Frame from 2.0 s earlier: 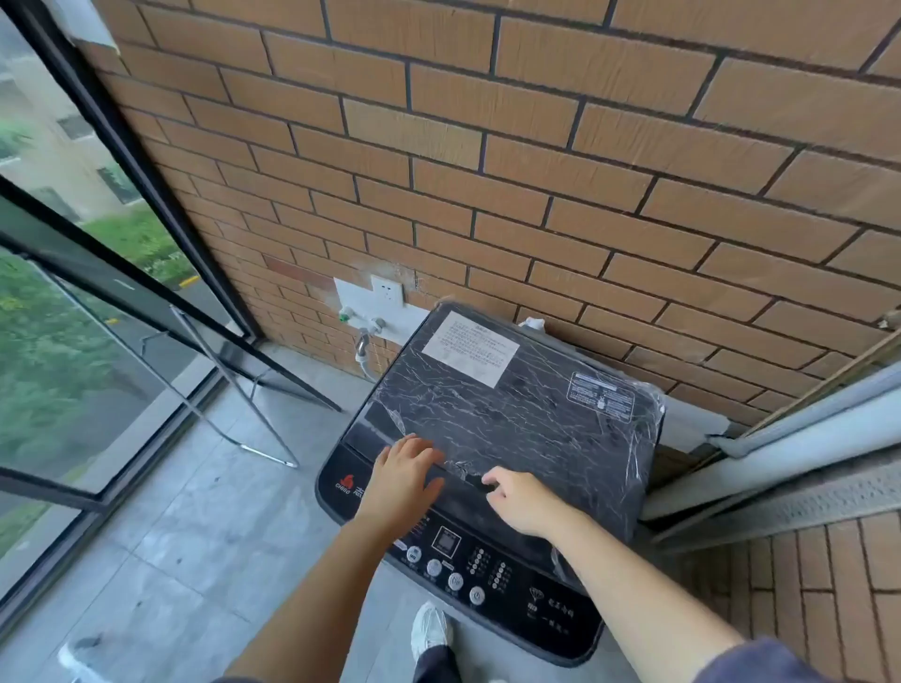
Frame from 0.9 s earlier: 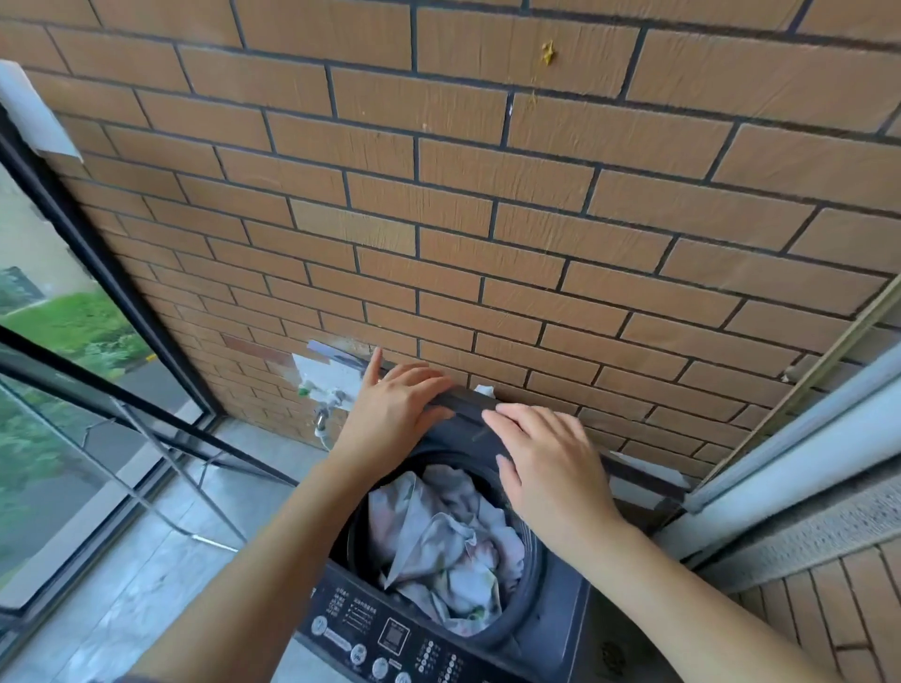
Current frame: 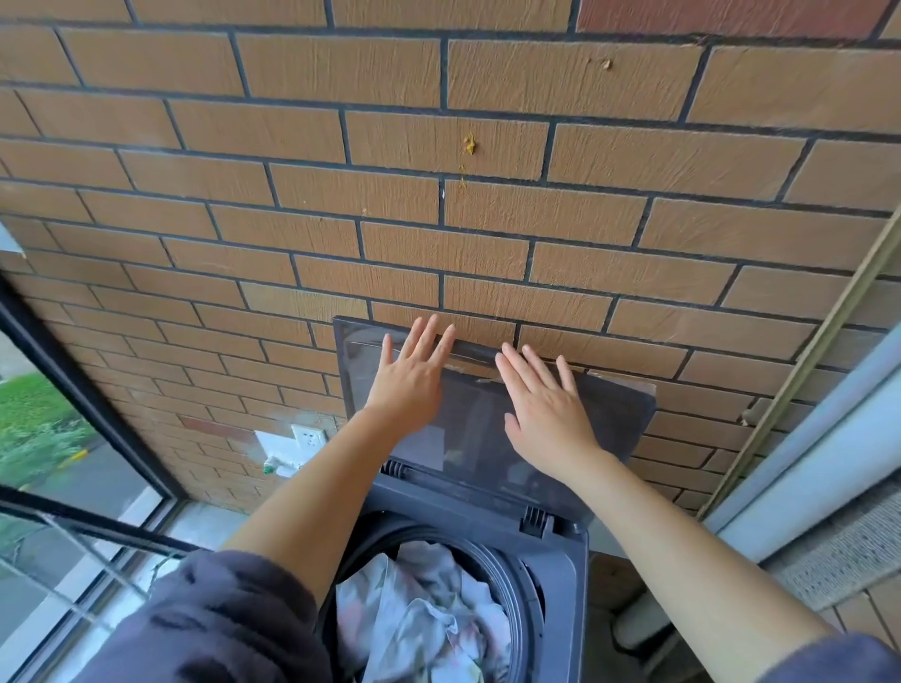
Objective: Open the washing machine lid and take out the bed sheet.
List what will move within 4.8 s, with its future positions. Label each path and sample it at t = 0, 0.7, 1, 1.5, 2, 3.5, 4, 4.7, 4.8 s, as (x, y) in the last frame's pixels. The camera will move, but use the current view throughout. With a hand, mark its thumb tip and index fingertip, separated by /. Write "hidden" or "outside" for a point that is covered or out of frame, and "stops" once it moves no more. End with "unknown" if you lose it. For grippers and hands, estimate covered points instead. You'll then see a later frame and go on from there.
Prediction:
pale grey floral bed sheet: (422, 617) (422, 617) (422, 617) (422, 617) (420, 636) (432, 595) (415, 583) (388, 566) (384, 560)
left hand: (433, 376)/(448, 321) (429, 397)/(439, 334) (417, 448)/(420, 384) (384, 589)/(384, 539) (405, 667)/(400, 589) (451, 621)/(459, 588) (412, 583)/(411, 561) (397, 541)/(401, 519) (393, 538)/(396, 529)
right hand: (508, 403)/(500, 346) (529, 425)/(512, 371) (523, 480)/(508, 422) (463, 597)/(453, 542) (447, 657)/(451, 599) (464, 553)/(457, 544) (460, 551)/(465, 526) (438, 549)/(436, 556) (444, 521)/(445, 534)

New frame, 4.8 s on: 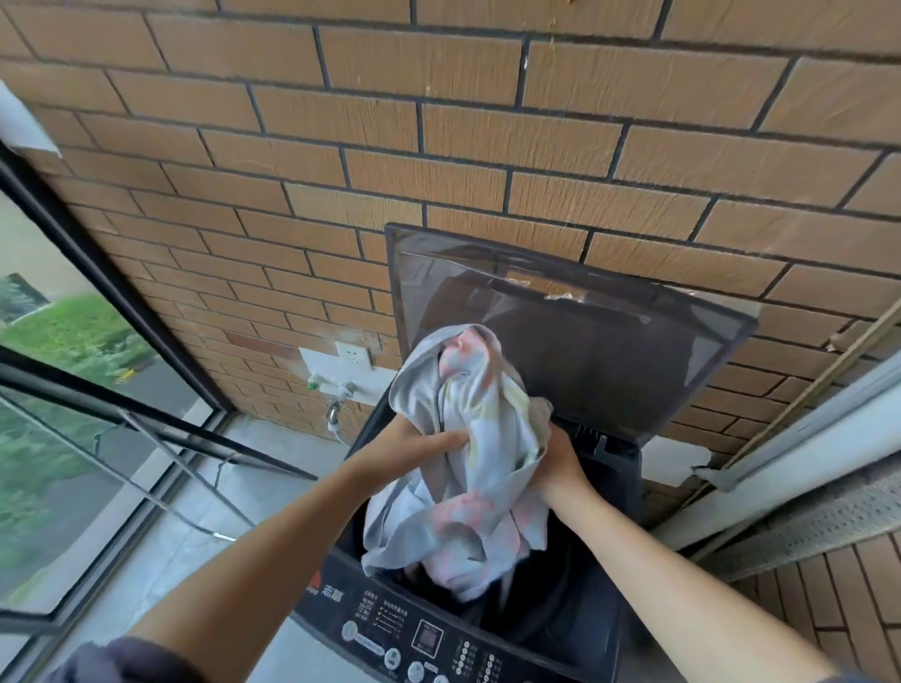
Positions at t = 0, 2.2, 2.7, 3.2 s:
pale grey floral bed sheet: (462, 458) (397, 394) (436, 376) (485, 379)
left hand: (464, 440)/(467, 431) (374, 183)/(382, 172) unknown
right hand: (509, 429)/(513, 440) (435, 300)/(485, 180) (547, 305)/(535, 295) (587, 49)/(577, 61)

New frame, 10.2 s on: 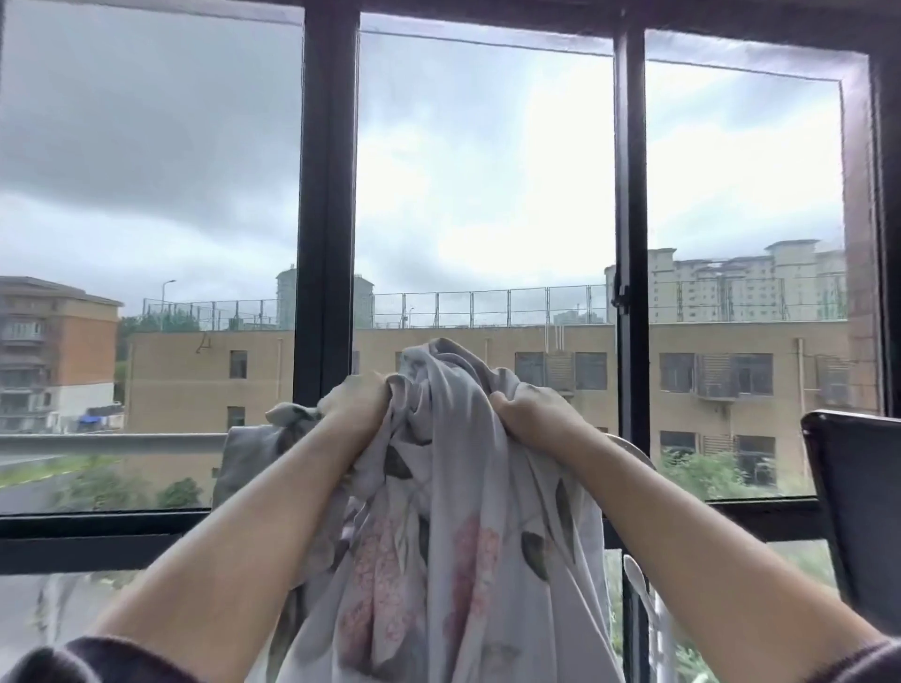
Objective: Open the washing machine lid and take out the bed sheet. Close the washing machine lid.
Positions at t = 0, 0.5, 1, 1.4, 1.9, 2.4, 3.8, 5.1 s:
pale grey floral bed sheet: (439, 521) (441, 548) (427, 640) stops
left hand: (390, 397)/(383, 404) (412, 427)/(408, 388) (533, 671)/(512, 583) outside unknown
right hand: (498, 392)/(507, 394) (514, 415)/(514, 386) (679, 639)/(654, 566) outside unknown

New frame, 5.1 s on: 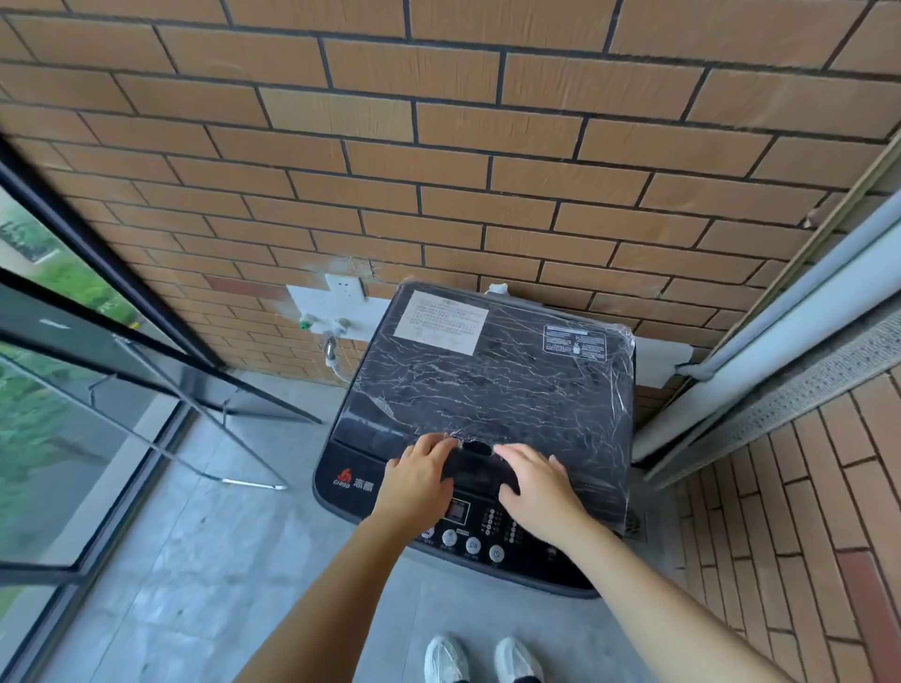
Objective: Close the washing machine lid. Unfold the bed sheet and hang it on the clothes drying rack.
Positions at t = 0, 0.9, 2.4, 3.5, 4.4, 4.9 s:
dark translucent washing machine lid: (493, 394) (423, 668) hidden hidden hidden hidden
left hand: (449, 470)/(456, 432) outside unknown
right hand: (502, 478)/(492, 439) outside unknown

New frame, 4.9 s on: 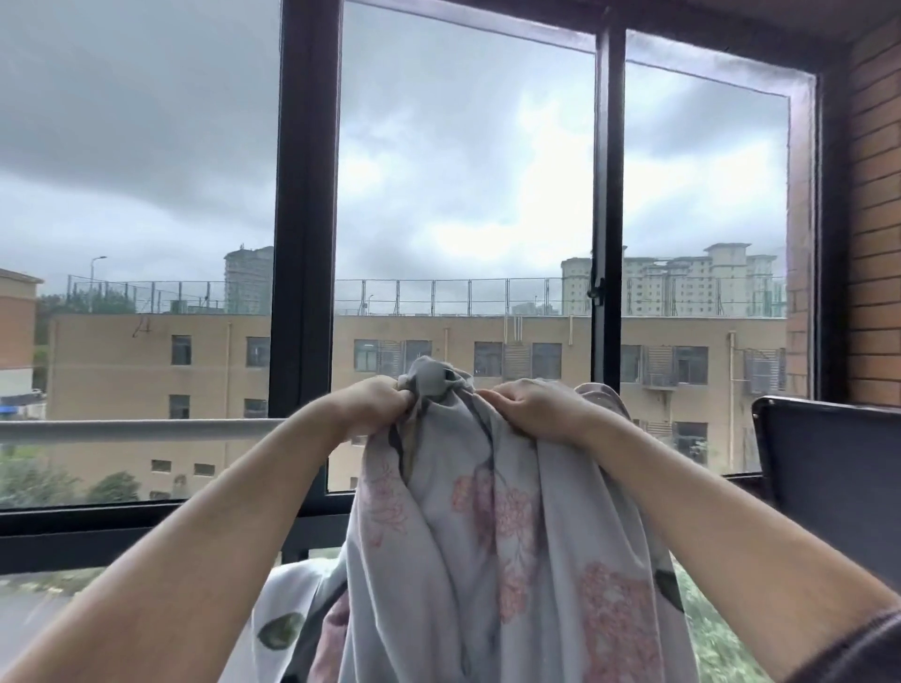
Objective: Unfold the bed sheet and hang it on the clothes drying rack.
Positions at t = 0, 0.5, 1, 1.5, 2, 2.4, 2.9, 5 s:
pale grey floral bed sheet: (493, 535) (497, 534) (489, 560) (468, 593) (436, 598) (455, 602) (459, 588) (450, 561)
left hand: (412, 393)/(412, 413) (429, 405)/(442, 417) (351, 497)/(357, 499) (412, 541)/(428, 495) (353, 536)/(368, 512) (406, 493)/(415, 472) (399, 472)/(402, 423) (355, 408)/(356, 418)
right hand: (475, 390)/(487, 415) (460, 399)/(467, 407) (481, 389)/(455, 368) (445, 453)/(432, 392) (473, 397)/(427, 402) (447, 443)/(426, 404) (498, 393)/(466, 385) (558, 385)/(546, 389)

